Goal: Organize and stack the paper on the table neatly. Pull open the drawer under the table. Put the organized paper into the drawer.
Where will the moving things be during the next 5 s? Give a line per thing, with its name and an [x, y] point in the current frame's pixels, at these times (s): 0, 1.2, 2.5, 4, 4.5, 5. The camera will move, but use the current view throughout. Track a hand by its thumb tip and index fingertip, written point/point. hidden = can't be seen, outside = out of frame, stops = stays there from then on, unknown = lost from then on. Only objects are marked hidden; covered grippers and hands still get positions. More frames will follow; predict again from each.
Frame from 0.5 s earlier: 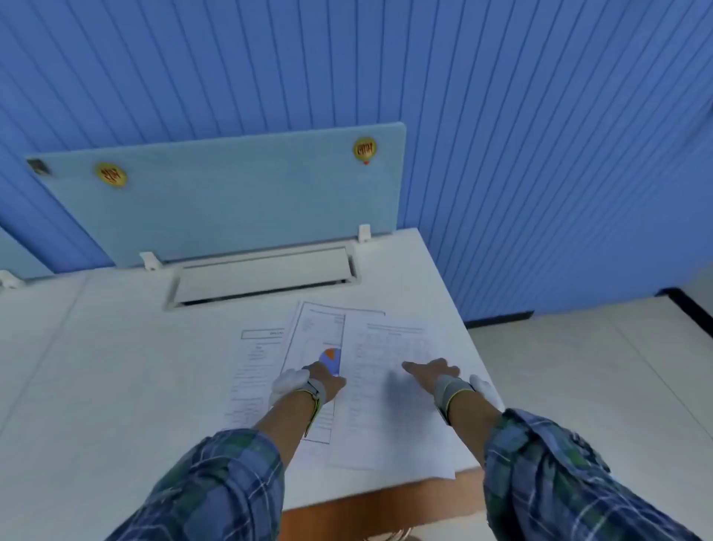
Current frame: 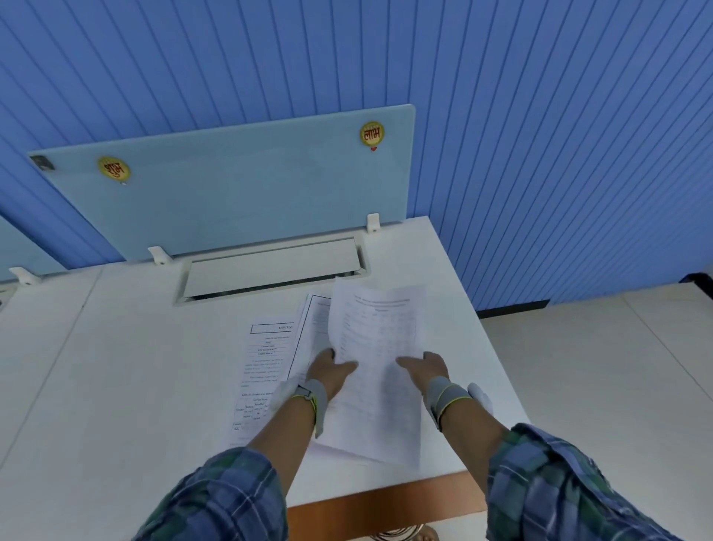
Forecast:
stack of printed paper sheets: [370, 374] [319, 414] [336, 397] stops
left hand: [354, 361]/[335, 352] [286, 394]/[271, 389] [281, 405]/[274, 389] unknown
right hand: [395, 360]/[406, 361] [340, 381]/[359, 372] [376, 390]/[391, 365] unknown

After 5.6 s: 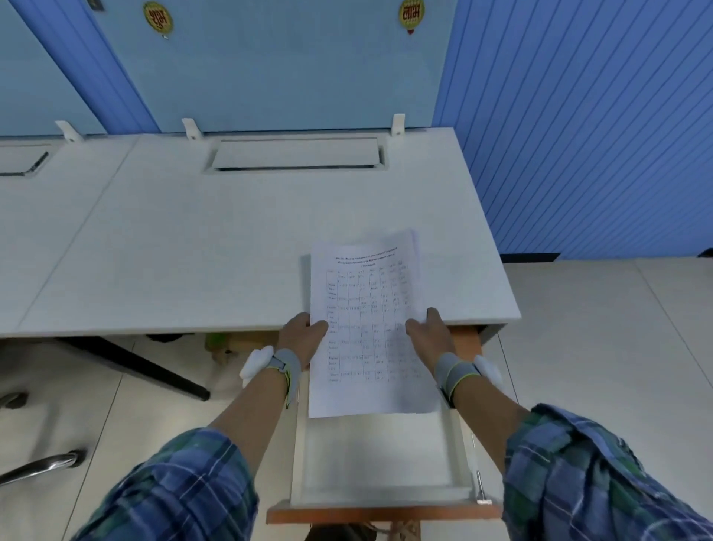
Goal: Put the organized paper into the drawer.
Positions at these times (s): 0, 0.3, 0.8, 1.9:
stack of printed paper sheets: [369, 327] [387, 437] [385, 457] [375, 426]
left hand: [322, 337]/[318, 343] [337, 440]/[337, 449] [336, 439]/[332, 452] [380, 462]/[343, 473]
right hand: [413, 334]/[417, 327] [435, 432]/[430, 417] [425, 446]/[426, 433] [385, 501]/[403, 522]

